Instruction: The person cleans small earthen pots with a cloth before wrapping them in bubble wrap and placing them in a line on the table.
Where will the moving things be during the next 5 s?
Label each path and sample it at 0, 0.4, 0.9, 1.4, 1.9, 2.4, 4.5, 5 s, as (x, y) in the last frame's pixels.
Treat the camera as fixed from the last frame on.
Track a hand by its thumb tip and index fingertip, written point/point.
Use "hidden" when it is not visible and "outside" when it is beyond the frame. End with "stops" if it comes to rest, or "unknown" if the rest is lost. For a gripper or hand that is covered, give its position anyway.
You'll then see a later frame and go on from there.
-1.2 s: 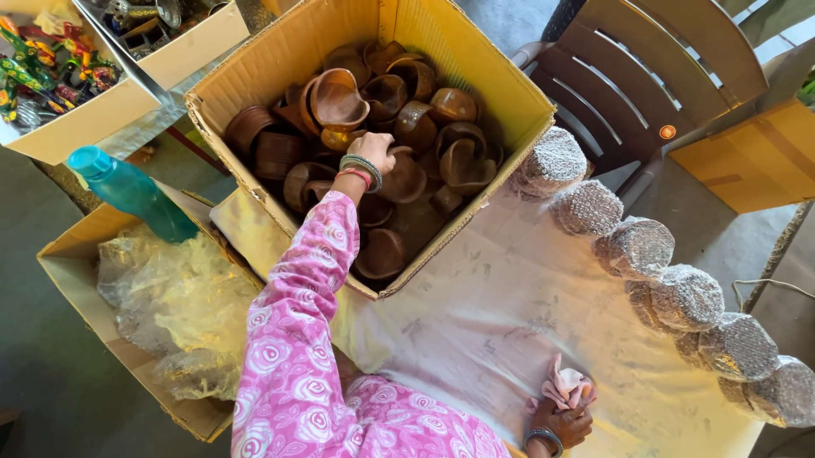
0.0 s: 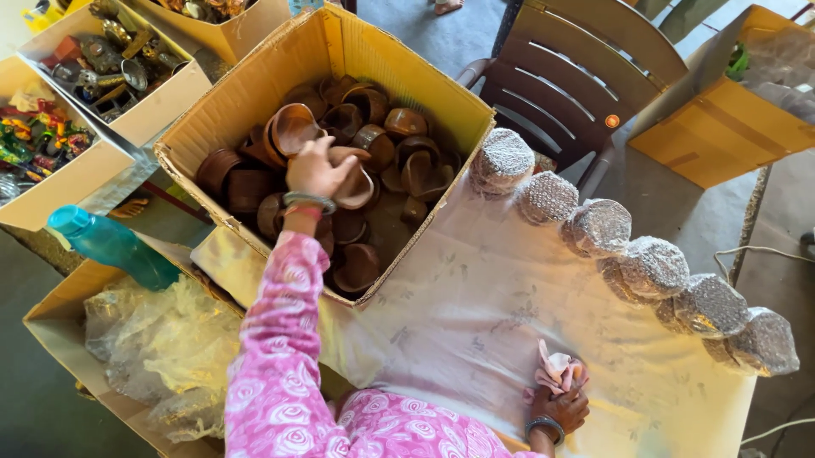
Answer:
small brown earthen pot: (353, 183) (404, 274) (489, 333) (482, 327) stops
left hand: (354, 159)/(332, 141) (400, 244)/(389, 227) (494, 310)/(485, 302) (494, 313)/(496, 305) (377, 183)/(386, 186) (380, 154)/(383, 161) (373, 111)/(352, 89) (371, 112)/(357, 107)
right hand: (547, 381)/(579, 373) (546, 390)/(569, 381) (552, 400)/(568, 380) (555, 400)/(572, 379) (541, 400)/(567, 386) (540, 397)/(563, 388) unknown

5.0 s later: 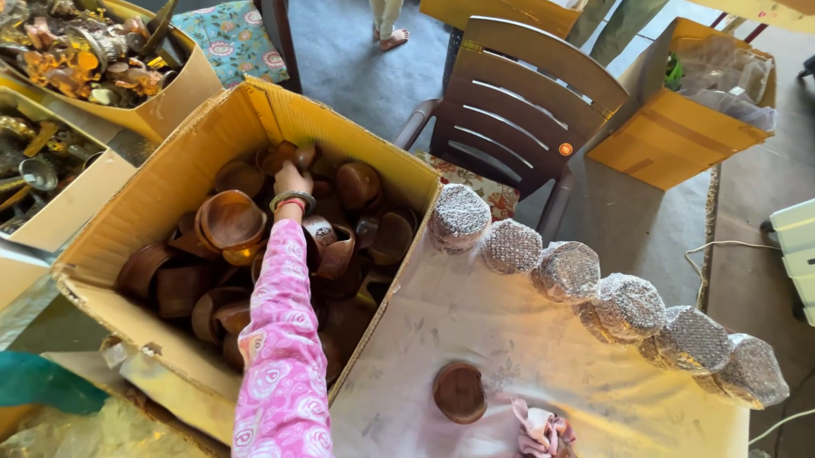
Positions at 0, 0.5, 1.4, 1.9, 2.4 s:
pink cloth: hidden (535, 427) (438, 443) (391, 414) (474, 435)
small brown earthen pot: (458, 391) (458, 391) (449, 392) (397, 301) (333, 317)
brown earthen pot with notched rim: (283, 158) (338, 178) (393, 425) outside (432, 439)
left hand: (308, 174)/(292, 170) (308, 174)/(309, 167) (363, 415)/(369, 398) (388, 453)/(389, 434) (422, 425)/(422, 408)

